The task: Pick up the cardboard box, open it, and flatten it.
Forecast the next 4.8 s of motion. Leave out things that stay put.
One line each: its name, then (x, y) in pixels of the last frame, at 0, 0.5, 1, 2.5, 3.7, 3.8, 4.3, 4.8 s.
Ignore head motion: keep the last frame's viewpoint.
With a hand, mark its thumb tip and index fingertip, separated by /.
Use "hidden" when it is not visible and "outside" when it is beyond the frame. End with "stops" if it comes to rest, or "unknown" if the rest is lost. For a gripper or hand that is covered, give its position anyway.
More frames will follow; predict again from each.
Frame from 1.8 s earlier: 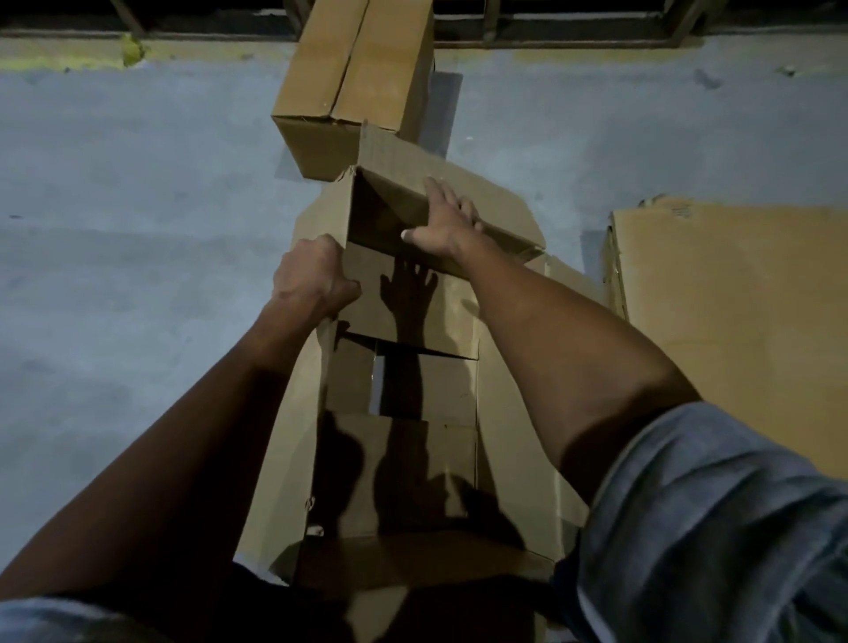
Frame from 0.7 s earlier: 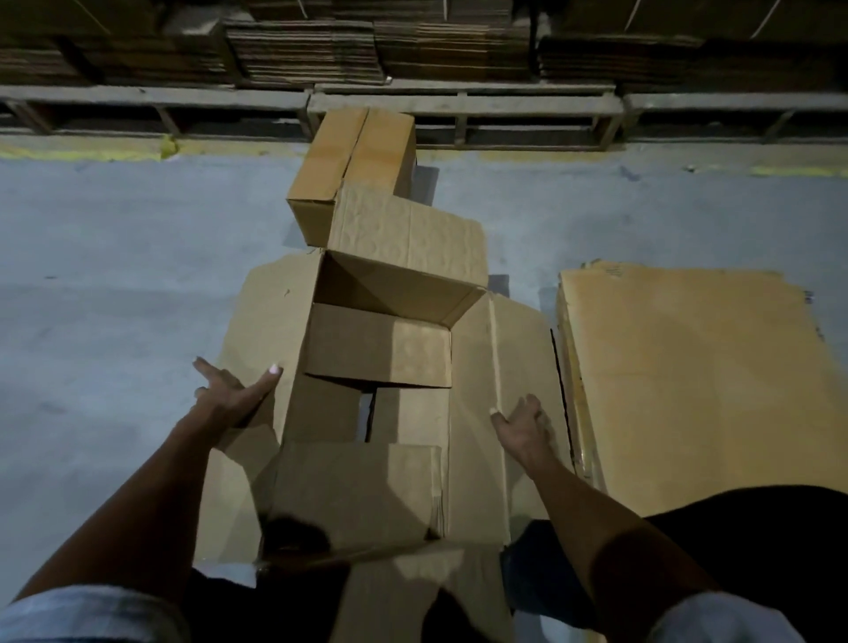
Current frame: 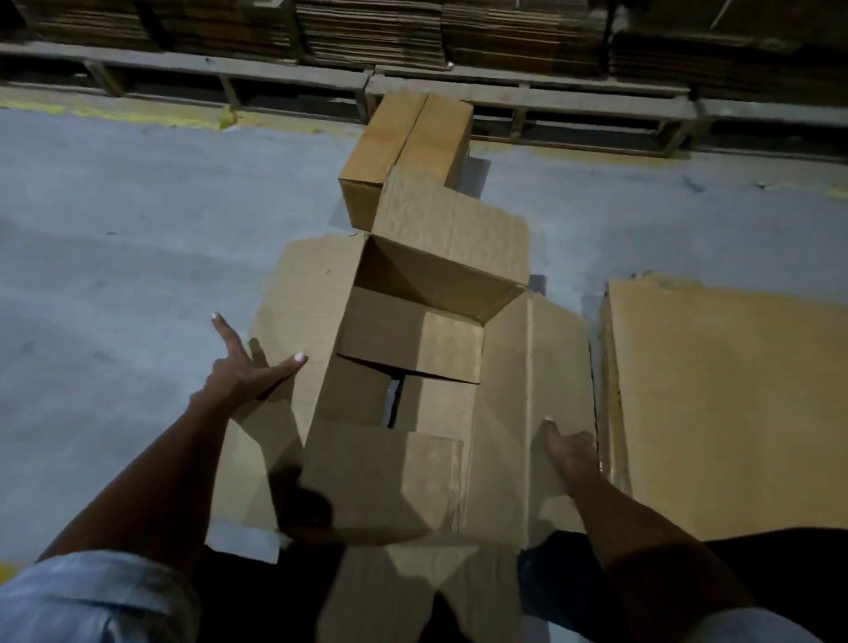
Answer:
large tan cardboard box with white labels: (408, 404) (413, 402) (412, 411) (391, 409) (424, 362) (427, 363) (404, 353) (423, 325)
left hand: (306, 354)/(208, 315) (297, 353)/(200, 320) (241, 345)/(212, 359) (195, 376)/(179, 369) (250, 294)/(242, 300) (260, 291)/(252, 297) (245, 293)/(236, 295) (276, 370)/(267, 353)
right hand: (547, 418)/(575, 442) (562, 412)/(608, 445) (606, 436)/(636, 451) (596, 294)/(598, 321) (600, 314)/(654, 251) (565, 316)/(584, 243) (543, 279)/(606, 213) (605, 282)/(601, 293)

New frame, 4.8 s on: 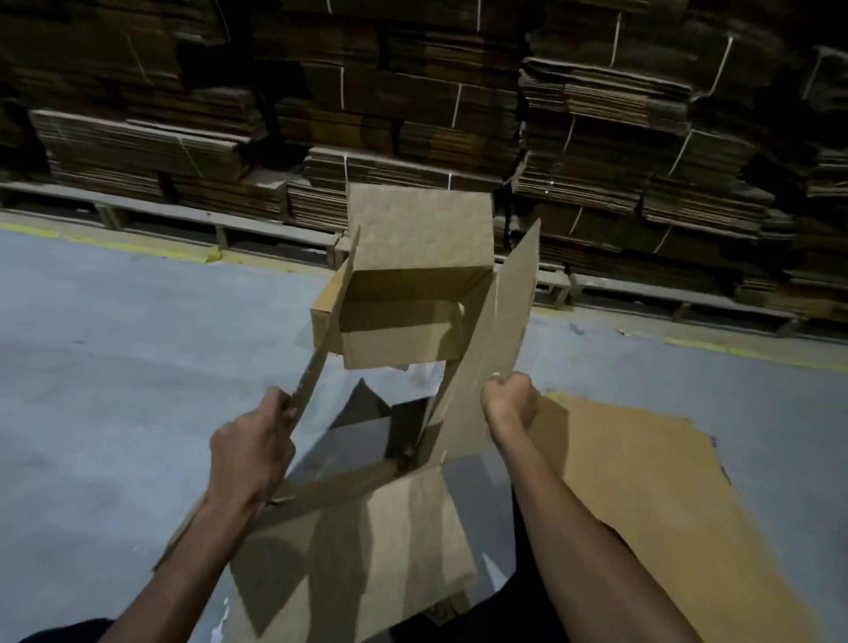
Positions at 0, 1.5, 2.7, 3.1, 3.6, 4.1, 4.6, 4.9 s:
large tan cardboard box with white labels: (384, 404) (353, 412) (370, 408) (373, 411) (359, 421) (398, 396) (409, 420) (411, 426)
left hand: (282, 432)/(282, 417) (253, 390)/(244, 386) (257, 378)/(252, 378) (255, 379)/(252, 377) (250, 386)/(247, 384) (307, 405)/(305, 400) (343, 427)/(341, 419) (346, 431)/(341, 427)
right hand: (497, 381)/(497, 389) (388, 405)/(400, 369) (348, 395)/(356, 383) (365, 384)/(370, 379) (469, 379)/(515, 354) (503, 358)/(506, 362) (509, 357)/(502, 370) (477, 347)/(480, 368)

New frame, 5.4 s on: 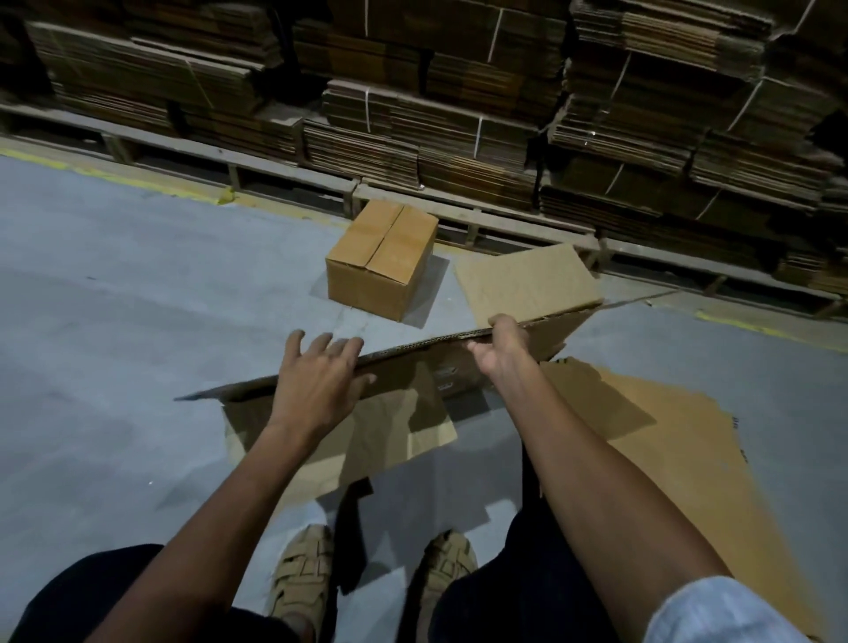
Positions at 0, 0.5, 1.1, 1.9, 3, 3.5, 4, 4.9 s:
large tan cardboard box with white labels: (417, 371) (397, 328) (366, 342) (352, 370) (326, 406) (339, 419) (340, 422) (419, 369)
left hand: (372, 377)/(353, 348) (362, 417)/(363, 318) (374, 415)/(354, 315) (322, 378)/(315, 336) (358, 381)/(347, 371) (356, 391)/(344, 383) (360, 386)/(347, 381) (355, 327)/(369, 320)
right hand: (482, 328)/(489, 320) (449, 284)/(463, 282) (427, 290)/(437, 289) (405, 314)/(416, 315) (382, 294)/(412, 223) (424, 337)/(443, 312) (413, 322)/(426, 344) (468, 332)/(464, 311)

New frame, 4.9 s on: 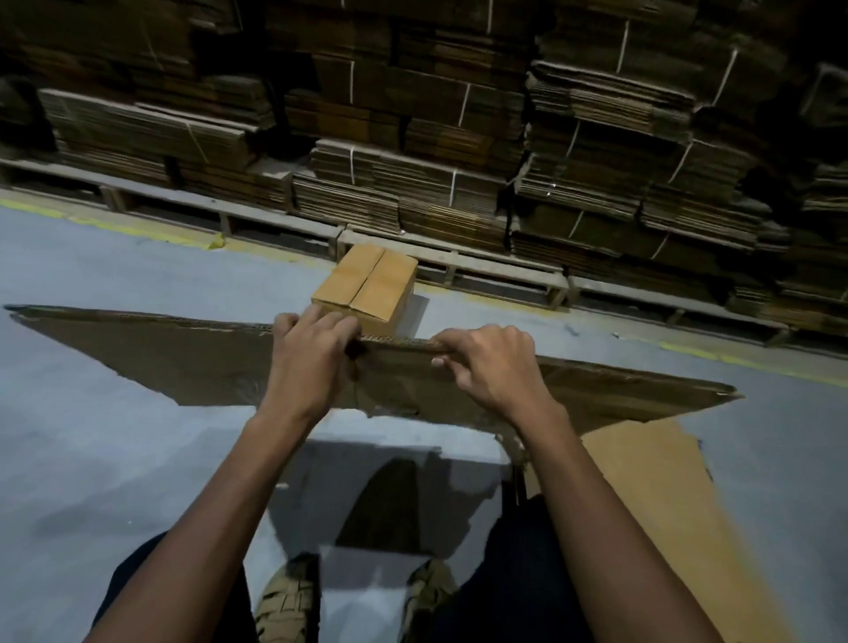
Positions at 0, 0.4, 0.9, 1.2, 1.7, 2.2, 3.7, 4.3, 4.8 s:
large tan cardboard box with white labels: (384, 378) (539, 428) (762, 497) (761, 504) (673, 616) (631, 605) (631, 530) stops
small orange-brown cardboard box: (366, 289) (366, 289) (366, 289) (366, 289) (366, 289) (366, 289) (366, 289) (366, 289) (367, 268)
left hand: (335, 352)/(346, 345) (552, 344)/(548, 338) (832, 400)/(840, 398) (750, 438)/(750, 437) (537, 473)/(528, 459) (518, 503)/(504, 497) (504, 433)/(492, 427) (354, 331)/(350, 334) (351, 291)/(340, 288)
right hand: (431, 353)/(428, 337) (636, 373)/(638, 359) outside outside (581, 545)/(573, 535) (501, 603)/(532, 558) (512, 457)/(519, 445) (380, 351)/(395, 339) (378, 294)/(392, 292)

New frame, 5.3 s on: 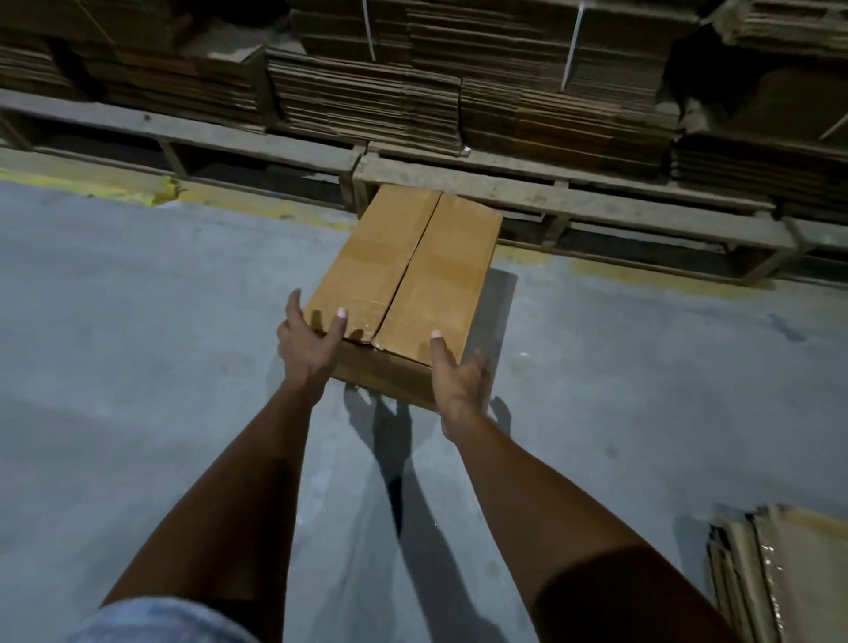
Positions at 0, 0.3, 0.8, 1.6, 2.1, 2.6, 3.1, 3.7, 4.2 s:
small orange-brown cardboard box: (404, 289) (403, 286) (389, 351) (358, 504) outside outside outside outside outside
left hand: (346, 306)/(299, 291) (351, 314)/(314, 316) (326, 393)/(269, 391) (149, 617)/outside outside unknown
right hand: (437, 332)/(480, 351) (450, 330)/(452, 343) (419, 424)/(435, 414) (373, 625)/(391, 586) outside unknown

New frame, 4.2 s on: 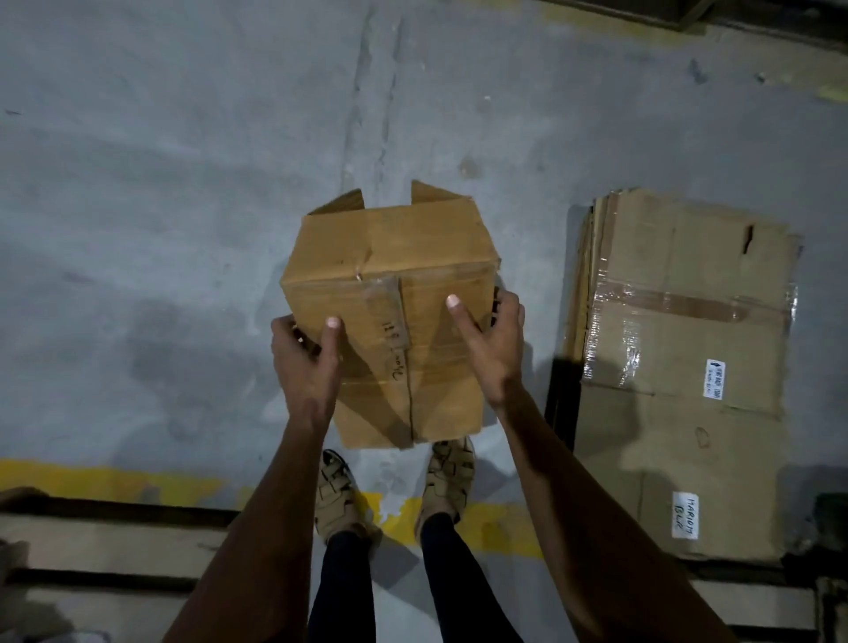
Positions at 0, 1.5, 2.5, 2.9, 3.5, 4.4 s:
small orange-brown cardboard box: (394, 312) (394, 320) (389, 325) (391, 328) (394, 339) (396, 336)
left hand: (333, 315)/(309, 320) (382, 379)/(398, 329) (369, 346)/(351, 331) (352, 341)/(339, 333) (367, 371)/(342, 342) (346, 303)/(310, 277)
right hand: (453, 301)/(483, 292) (434, 335)/(441, 319) (423, 337)/(425, 327) (409, 377)/(427, 355) (415, 430)/(410, 413) (346, 319)/(340, 262)

